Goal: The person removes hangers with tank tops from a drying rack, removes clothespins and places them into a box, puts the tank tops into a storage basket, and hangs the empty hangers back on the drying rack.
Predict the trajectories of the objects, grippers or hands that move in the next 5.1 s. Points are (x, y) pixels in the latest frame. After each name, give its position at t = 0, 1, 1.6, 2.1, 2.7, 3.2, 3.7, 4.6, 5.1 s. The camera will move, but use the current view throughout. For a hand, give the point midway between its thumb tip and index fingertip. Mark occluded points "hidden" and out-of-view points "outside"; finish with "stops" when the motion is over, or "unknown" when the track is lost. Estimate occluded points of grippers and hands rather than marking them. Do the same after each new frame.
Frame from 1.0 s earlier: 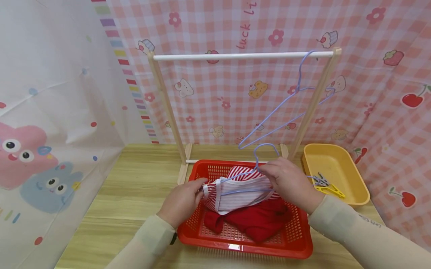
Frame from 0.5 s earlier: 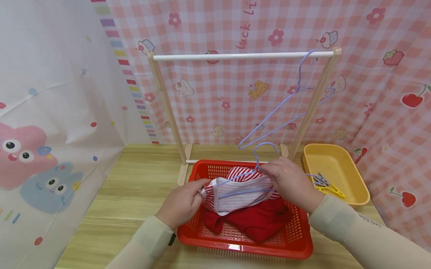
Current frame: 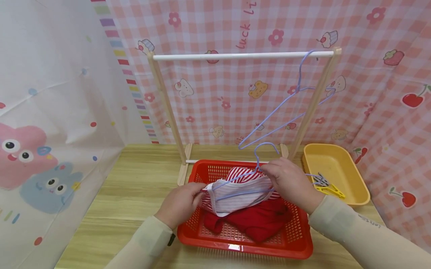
lavender wire hanger: (257, 177) (261, 175) (267, 173) (272, 171) (275, 169) (276, 167) (274, 162) (262, 141) (248, 126)
left hand: (207, 189) (204, 191) (203, 192) (204, 192) (204, 193) (209, 199) (211, 203) stops
right hand: (258, 170) (262, 167) (267, 166) (271, 165) (275, 163) (275, 161) (274, 155) (261, 131) (248, 113)

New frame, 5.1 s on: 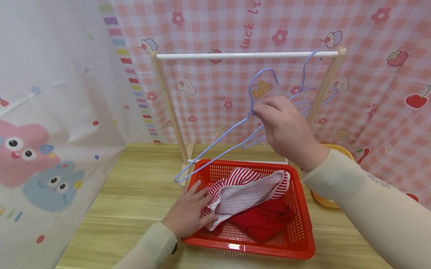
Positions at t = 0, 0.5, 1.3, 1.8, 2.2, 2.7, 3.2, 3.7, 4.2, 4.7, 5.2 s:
lavender wire hanger: (252, 126) (233, 121) (222, 122) (236, 102) (244, 91) (251, 89) (257, 90) (259, 94) (260, 100) stops
right hand: (252, 113) (235, 108) (223, 108) (235, 89) (246, 84) (250, 81) (255, 82) (257, 86) (259, 92) stops

